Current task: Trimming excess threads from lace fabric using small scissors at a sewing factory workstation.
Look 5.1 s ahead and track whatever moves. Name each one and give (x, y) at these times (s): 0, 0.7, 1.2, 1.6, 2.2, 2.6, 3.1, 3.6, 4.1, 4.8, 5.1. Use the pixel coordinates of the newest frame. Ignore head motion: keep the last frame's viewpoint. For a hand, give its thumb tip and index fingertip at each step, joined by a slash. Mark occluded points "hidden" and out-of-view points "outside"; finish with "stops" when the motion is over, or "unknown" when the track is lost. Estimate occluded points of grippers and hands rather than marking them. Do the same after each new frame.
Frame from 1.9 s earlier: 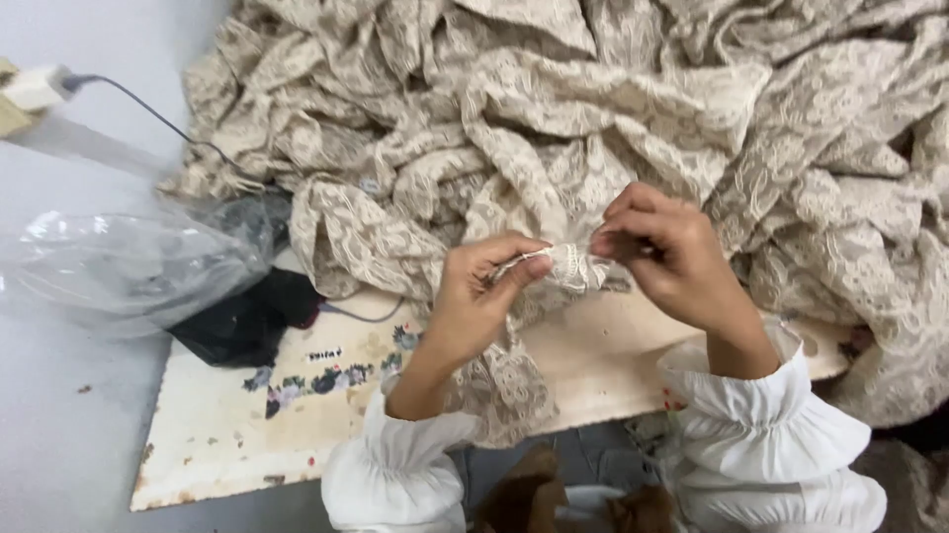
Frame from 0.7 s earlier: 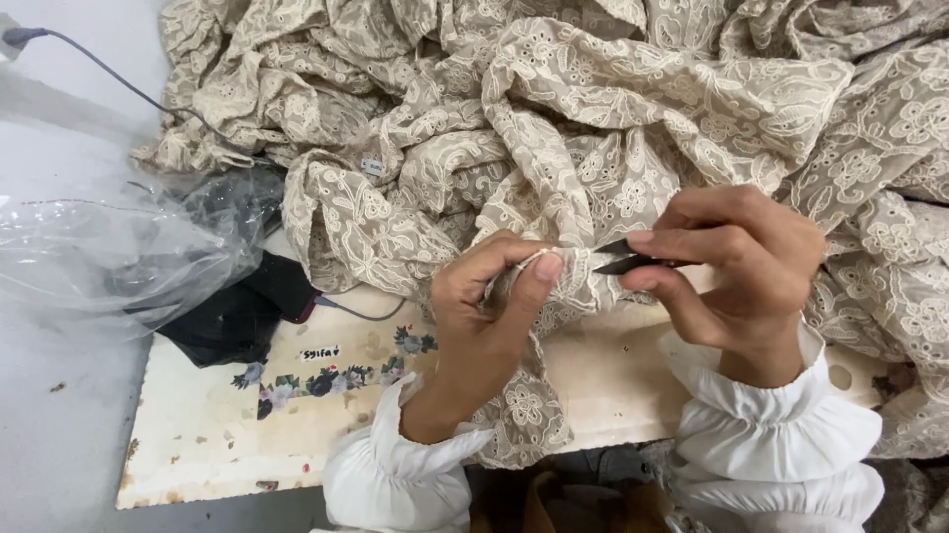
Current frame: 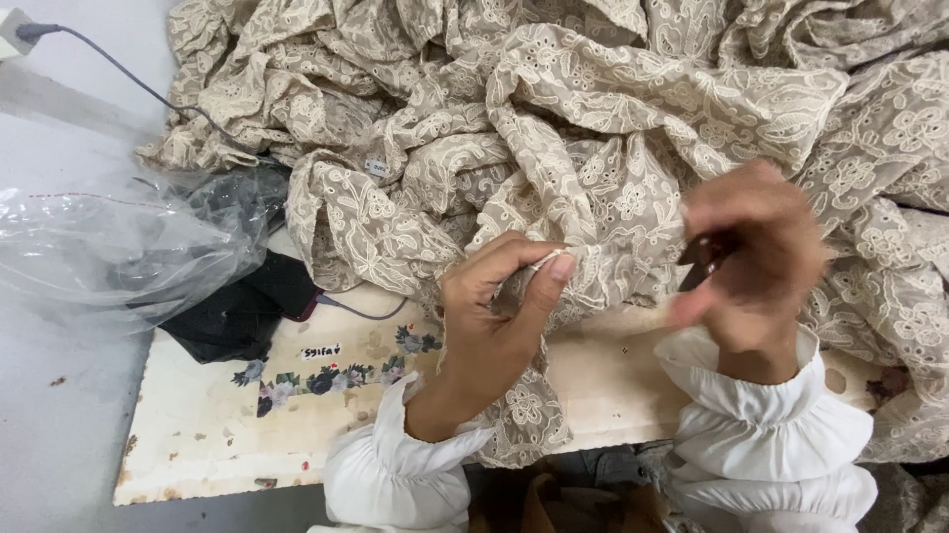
small dark thread snips: (703, 258) (702, 238) (692, 338) (804, 380) (756, 426) (798, 409) (755, 409) (693, 415) (707, 394) (656, 434) (688, 449)
beige embroidered lace garment: (564, 185) (569, 207) (571, 230) (597, 270) (582, 279) (577, 280) (565, 284) (572, 279) (566, 268) (548, 283) (548, 294)
left hand: (570, 265)/(579, 260) (612, 282)/(617, 265) (569, 338)/(576, 302) (564, 379)/(540, 325) (519, 372)/(549, 366) (512, 396)/(518, 414) (552, 395)/(546, 384) (620, 408)/(605, 405) (625, 455)/(594, 359) (526, 407)/(528, 423) (549, 391)/(560, 393)
right hand: (667, 278)/(671, 242) (625, 274)/(633, 269) (625, 313)/(648, 314) (766, 343)/(752, 332) (731, 407)/(715, 389) (761, 369)/(758, 376) (707, 378)/(728, 364) (630, 392)/(629, 394) (659, 356)/(663, 356) (622, 404)/(616, 395) (656, 405)/(653, 408)

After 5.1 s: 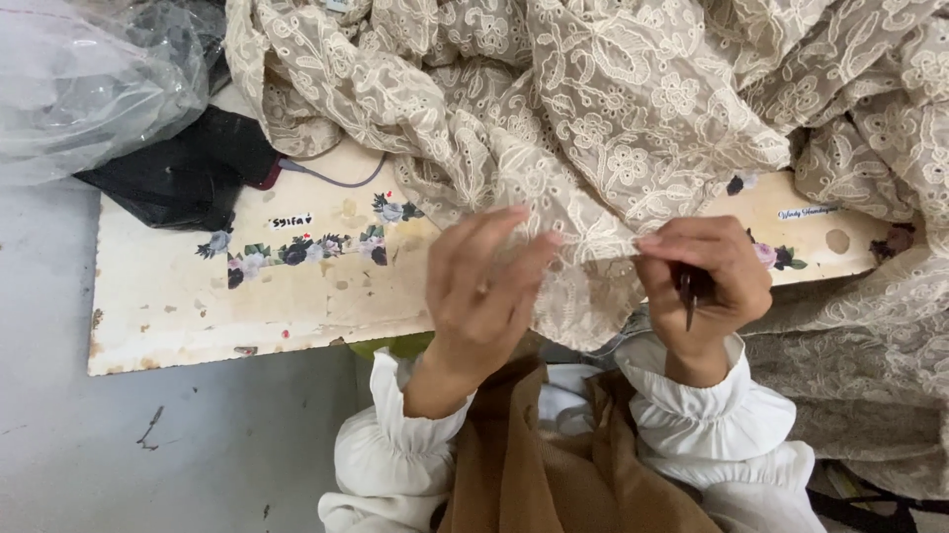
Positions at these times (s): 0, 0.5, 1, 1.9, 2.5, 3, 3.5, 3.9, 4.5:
small dark thread snips: (688, 290) (652, 279) (709, 275) (690, 219) (650, 306) (738, 276) (701, 290) (784, 271) (669, 267)
beige embroidered lace garment: (541, 118) (547, 110) (546, 112) (540, 118) (551, 109) (567, 100) (572, 98) stops
left hand: (537, 239)/(550, 232) (585, 282)/(580, 279) (558, 286)/(552, 311) (496, 233)/(508, 206) (578, 256)/(569, 220) (645, 286)/(649, 259) (629, 256)/(635, 250) (620, 258)/(619, 264) (633, 269)/(630, 267)
right hand: (656, 248)/(654, 250) (567, 284)/(574, 254) (645, 271)/(644, 271) (660, 176)/(670, 163) (613, 256)/(603, 268) (651, 246)/(647, 243) (637, 250)/(644, 229) (722, 266)/(727, 212) (640, 269)/(656, 254)

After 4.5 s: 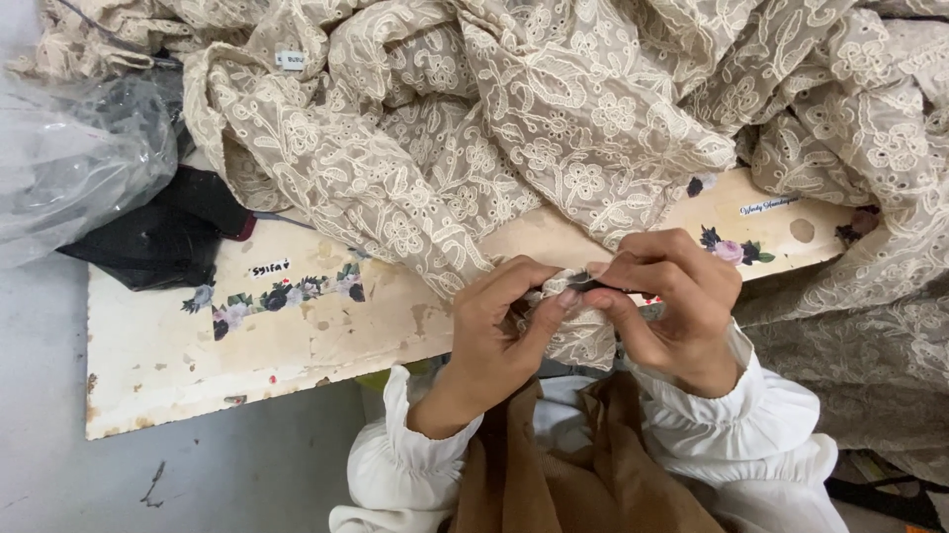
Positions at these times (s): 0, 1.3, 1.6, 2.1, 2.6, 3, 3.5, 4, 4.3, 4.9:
small dark thread snips: (611, 283) (601, 325) (670, 338) (634, 297) (621, 321) (628, 324) (645, 289) (614, 286) (604, 287) (653, 305)
beige embroidered lace garment: (497, 141) (493, 139) (485, 142) (479, 144) (481, 143) (486, 144) (484, 140) (474, 144) (478, 145) (483, 149)
left hand: (573, 290)/(572, 288) (520, 285)/(514, 280) (516, 281)/(497, 282) (519, 286)/(495, 278) (545, 290)/(525, 279) (542, 283)/(515, 280) (547, 285)/(509, 278) (523, 296)/(506, 290) (518, 297)/(503, 294) (540, 299)/(516, 293)
right hand: (584, 288)/(598, 271) (551, 286)/(556, 291) (609, 337)/(610, 341) (592, 305)/(621, 294) (575, 297)/(589, 269) (597, 275)/(592, 270) (569, 274)/(577, 285) (589, 300)/(600, 275) (590, 283)/(591, 288) (605, 271)/(581, 289)

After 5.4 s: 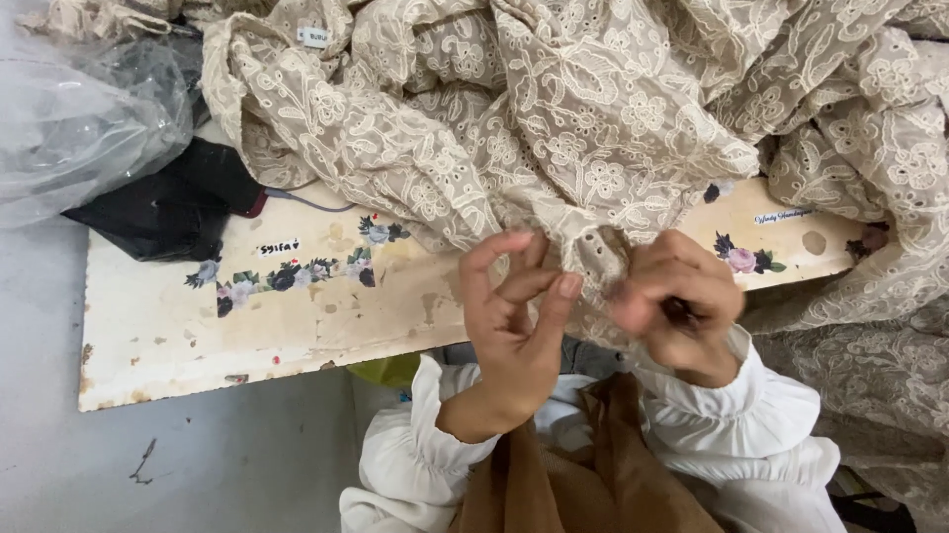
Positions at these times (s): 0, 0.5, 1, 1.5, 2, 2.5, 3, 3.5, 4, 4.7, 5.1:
small dark thread snips: (679, 312) (625, 281) (643, 306) (709, 251) (700, 278) (715, 272) (687, 331) (651, 383) (682, 292) (676, 267) (604, 173)
beige embroidered lace garment: (522, 129) (520, 129) (523, 127) (507, 125) (513, 130) (499, 141) (484, 142) (493, 145) (495, 134) (516, 123) (546, 105)
left hand: (577, 280)/(528, 237) (563, 294)/(556, 282) (564, 282)/(569, 273) (529, 268)/(542, 292) (528, 286)/(542, 301) (477, 303)/(449, 300) (383, 289)/(399, 300) (405, 331)/(410, 367) (552, 325)/(511, 261) (557, 292)/(548, 285) (493, 272)/(438, 206)
right hand: (623, 307)/(621, 306) (610, 300)/(625, 271) (601, 298)/(618, 268) (653, 214)/(661, 196) (659, 288)/(639, 263) (653, 269)/(648, 265) (664, 278)/(645, 264) (619, 327)/(636, 325) (616, 268)/(617, 251) (595, 264)/(597, 246) (597, 183)/(587, 151)

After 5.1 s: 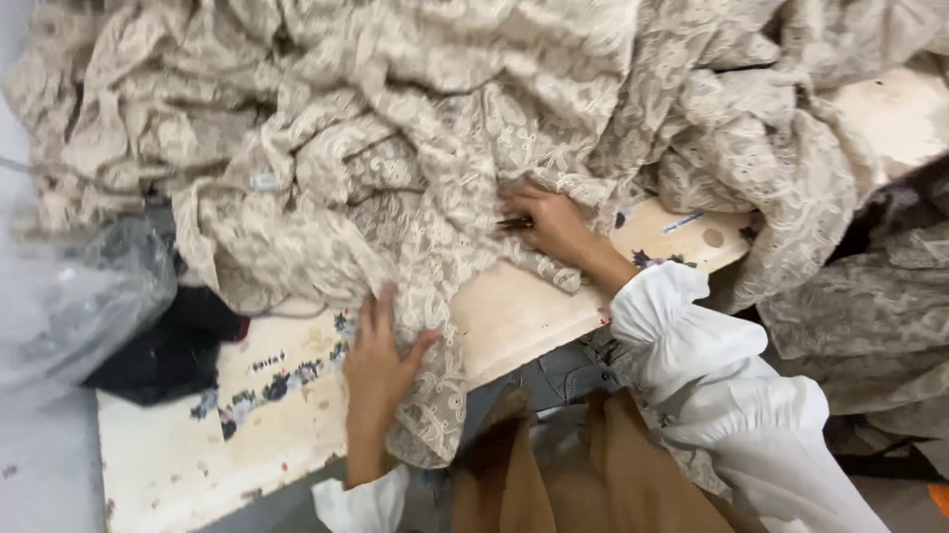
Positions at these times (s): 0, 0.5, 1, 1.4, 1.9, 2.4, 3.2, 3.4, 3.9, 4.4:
small dark thread snips: (517, 222) (755, 45) (592, 121) (458, 183) (513, 109) (520, 67) (477, 123) (483, 108) (474, 123) (458, 150)
beige embroidered lace garment: (452, 185) (453, 172) (401, 143) (437, 176) (436, 139) (421, 120) (428, 100) (427, 102) (426, 114) (418, 114)
left hand: (444, 328)/(388, 285) (278, 400)/(266, 394) (131, 504)/(197, 442) (344, 222)/(354, 215) (419, 144)/(410, 122) (400, 141)/(419, 154) (420, 154)/(428, 171) (417, 154)/(427, 167) (432, 182)/(424, 178) (421, 186)/(413, 186)
right hand: (515, 231)/(498, 209) (722, 26)/(736, 23) outside (461, 209)/(433, 185) (452, 117)/(450, 84) (469, 59)/(461, 64) (465, 130)/(465, 121) (478, 113)/(471, 111) (467, 142)/(461, 115) (461, 151)/(455, 145)

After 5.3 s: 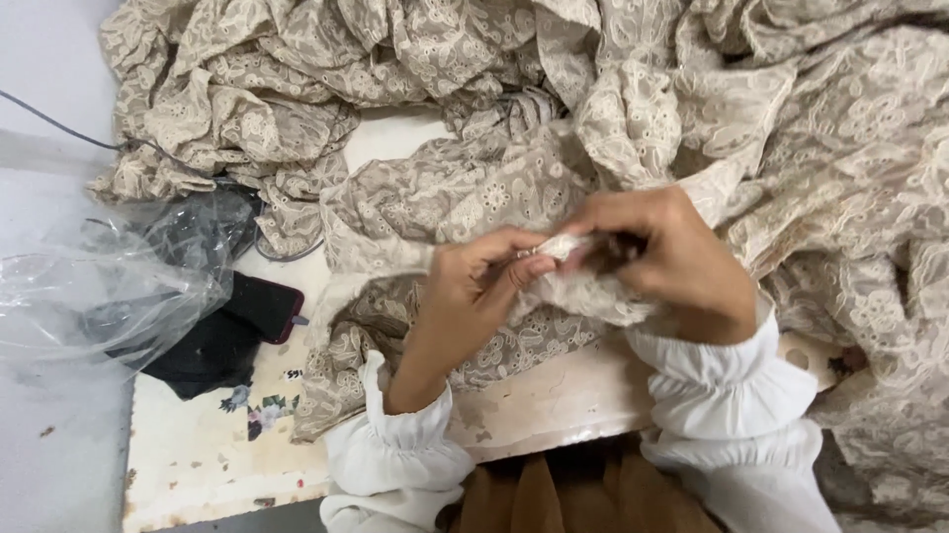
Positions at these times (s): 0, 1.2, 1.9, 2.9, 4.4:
small dark thread snips: (623, 247) (680, 312) (615, 257) (666, 220) (610, 261)
left hand: (544, 253)/(559, 254) (488, 240)/(508, 239) (518, 285)/(514, 296) (533, 277)/(532, 286) (492, 262)/(486, 299)
right hand: (604, 257)/(547, 249) (608, 302)/(605, 271) (587, 283)/(604, 251) (597, 217)/(602, 216) (579, 280)/(598, 259)

